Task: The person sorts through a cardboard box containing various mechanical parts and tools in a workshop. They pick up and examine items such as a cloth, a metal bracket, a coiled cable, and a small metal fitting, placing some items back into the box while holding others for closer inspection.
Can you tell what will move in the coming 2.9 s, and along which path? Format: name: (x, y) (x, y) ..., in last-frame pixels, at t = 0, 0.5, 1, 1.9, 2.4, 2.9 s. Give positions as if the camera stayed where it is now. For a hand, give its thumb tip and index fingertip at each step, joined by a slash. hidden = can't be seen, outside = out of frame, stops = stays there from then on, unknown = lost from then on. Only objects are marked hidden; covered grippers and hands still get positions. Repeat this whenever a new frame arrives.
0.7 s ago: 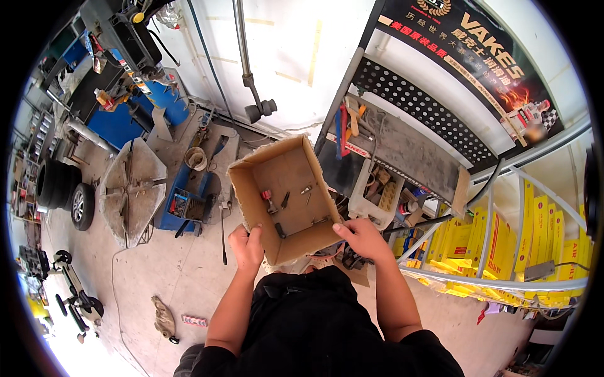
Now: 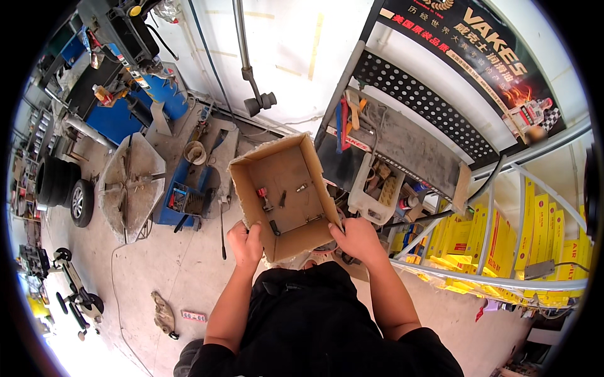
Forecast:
handful of small metal screws: hidden hidden hidden (231, 225) (257, 225) (270, 227)
left hand: (257, 223)/(255, 230) (257, 223)/(254, 230) (257, 221)/(251, 231) (219, 210)/(233, 216) (226, 204)/(269, 201) (246, 206)/(283, 204)

